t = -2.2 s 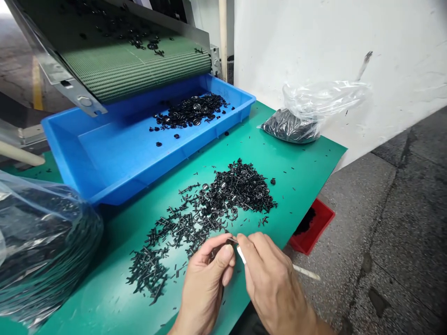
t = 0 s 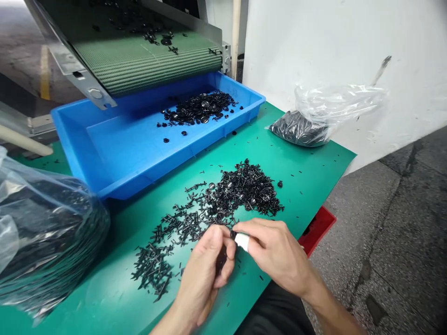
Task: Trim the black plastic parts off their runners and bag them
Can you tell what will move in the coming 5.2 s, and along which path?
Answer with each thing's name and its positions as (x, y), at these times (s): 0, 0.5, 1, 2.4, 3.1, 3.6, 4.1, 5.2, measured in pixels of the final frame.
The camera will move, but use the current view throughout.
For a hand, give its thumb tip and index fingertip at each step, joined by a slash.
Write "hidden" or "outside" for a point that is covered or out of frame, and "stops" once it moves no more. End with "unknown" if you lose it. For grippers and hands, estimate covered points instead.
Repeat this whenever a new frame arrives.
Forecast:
trimming knife with long pale handle: (269, 238) (282, 256) (282, 272) (274, 237) (240, 246) (257, 247) (265, 242) (267, 249)
left hand: (223, 227)/(231, 242) (232, 236)/(238, 236) (232, 243)/(237, 236) (226, 237)/(230, 233) unknown
right hand: (249, 233)/(230, 230) (267, 248)/(245, 236) (256, 257)/(243, 247) (261, 229)/(255, 239) (217, 238)/(205, 234) (234, 240)/(221, 235) (242, 234)/(230, 228) (250, 239)/(231, 223)

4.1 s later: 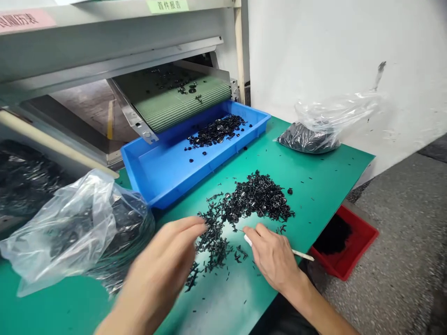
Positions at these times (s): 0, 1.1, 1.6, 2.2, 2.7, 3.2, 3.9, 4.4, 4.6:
trimming knife with long pale handle: (277, 245) (275, 249) (272, 261) (269, 271) (264, 263) (267, 228) (267, 254) (264, 271) (261, 275)
small round black plastic part: hidden (224, 249) (233, 247) (231, 246) (230, 247) hidden hidden hidden hidden
small round black plastic part: hidden hidden hidden hidden hidden (235, 216) (231, 242) (233, 245) (231, 246)
right hand: (255, 237)/(244, 232) (260, 239)/(244, 226) (258, 255)/(244, 246) (249, 258)/(239, 248) (251, 257)/(244, 269) (247, 220)/(239, 216) (258, 249)/(238, 237) (244, 257)/(236, 247) (238, 257)/(233, 245)

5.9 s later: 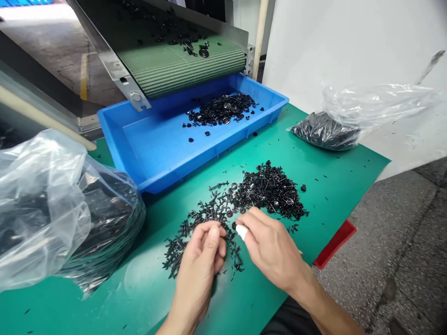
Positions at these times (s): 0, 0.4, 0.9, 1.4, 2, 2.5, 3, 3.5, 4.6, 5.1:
trimming knife with long pale handle: (268, 234) (282, 255) (282, 268) (284, 249) (274, 244) (286, 258) (285, 263) (275, 271) (271, 243) (281, 264)
small round black plastic part: (235, 226) (233, 233) (237, 244) (229, 237) hidden hidden hidden hidden hidden hidden
left hand: (218, 228)/(226, 231) (231, 233)/(234, 226) (239, 243)/(238, 236) (231, 236)/(236, 235) (233, 231)/(240, 229) (239, 242)/(237, 234) (240, 246)/(238, 237) (235, 243)/(233, 236) (231, 231)/(236, 228) (232, 238)/(228, 239)
right hand: (245, 229)/(236, 233) (264, 248)/(242, 229) (249, 254)/(242, 263) (262, 234)/(254, 240) (251, 236)/(236, 233) (261, 250)/(247, 252) (255, 250)/(243, 249) (249, 253)/(237, 243) (250, 240)/(230, 239) (257, 256)/(240, 247)

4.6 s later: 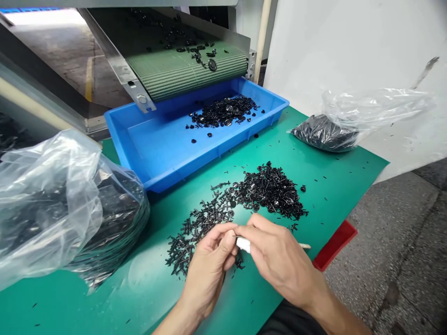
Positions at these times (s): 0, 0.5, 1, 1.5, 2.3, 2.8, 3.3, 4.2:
trimming knife with long pale handle: (271, 240) (280, 260) (279, 269) (268, 226) (274, 260) (277, 260) (274, 229) (273, 250)
small round black plastic part: hidden hidden hidden (231, 213) (227, 238) (232, 242) hidden hidden
left hand: (233, 229)/(237, 226) (233, 235)/(230, 237) (238, 241)/(232, 238) (222, 226)/(222, 226) (233, 240)/(228, 234) (237, 245)/(230, 241) (222, 227)/(224, 222) (230, 229)/(236, 223)
right hand: (251, 237)/(232, 236) (258, 253)/(241, 245) (253, 251)/(240, 249) (248, 218)/(238, 220) (258, 250)/(238, 232) (254, 253)/(237, 239) (256, 222)/(248, 228) (259, 243)/(232, 224)

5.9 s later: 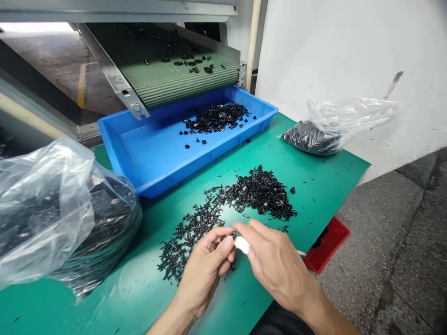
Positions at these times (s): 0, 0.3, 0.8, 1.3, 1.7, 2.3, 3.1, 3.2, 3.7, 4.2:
trimming knife with long pale handle: (270, 242) (277, 258) (279, 262) (276, 262) (271, 236) (258, 227) (270, 253) (270, 255) (267, 262) (266, 248)
small round black plastic part: hidden hidden hidden hidden hidden (222, 223) (228, 231) (228, 232) (227, 235) (225, 236)
left hand: (232, 234)/(236, 232) (232, 235)/(232, 227) (237, 243)/(231, 238) (234, 245)/(231, 239) (227, 240)/(229, 232) (212, 222)/(225, 222) (227, 234)/(227, 229) (227, 235)/(227, 230) (226, 240)/(225, 234) (228, 240)/(227, 236)
right hand: (249, 240)/(232, 232) (260, 248)/(241, 234) (255, 252)/(241, 238) (251, 252)/(239, 246) (254, 225)/(246, 229) (237, 223)/(227, 228) (253, 247)/(236, 237) (251, 248)/(235, 235) (246, 249)/(234, 234) (252, 243)/(246, 255)

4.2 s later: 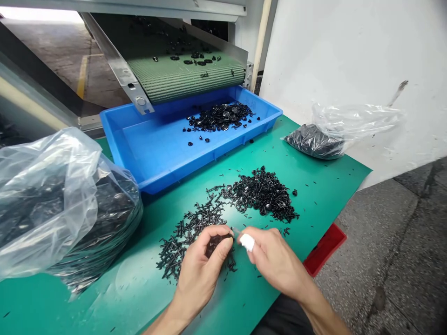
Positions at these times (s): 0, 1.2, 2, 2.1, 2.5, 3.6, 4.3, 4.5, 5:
trimming knife with long pale handle: (268, 249) (275, 258) (271, 266) (272, 267) (270, 217) (278, 258) (270, 263) (270, 265) (267, 216)
small round black plastic part: hidden (228, 229) (229, 234) (229, 238) (222, 228) hidden hidden hidden hidden
small round black plastic part: hidden hidden hidden hidden hidden (233, 231) (230, 234) (230, 235) (221, 225)
left hand: (230, 240)/(230, 236) (225, 228)/(231, 224) (231, 238)/(233, 231) (233, 239)/(233, 234) (224, 225)/(228, 222) (232, 233)/(233, 228) (231, 237)/(228, 232) (231, 238)/(228, 233) (222, 223)/(226, 219)
right hand: (254, 244)/(248, 257) (256, 243)/(238, 236) (246, 248)/(235, 245) (247, 247)/(236, 250) (250, 208)/(244, 212) (258, 245)/(243, 245) (246, 245)/(235, 232) (243, 247)/(233, 236) (249, 205)/(240, 207)

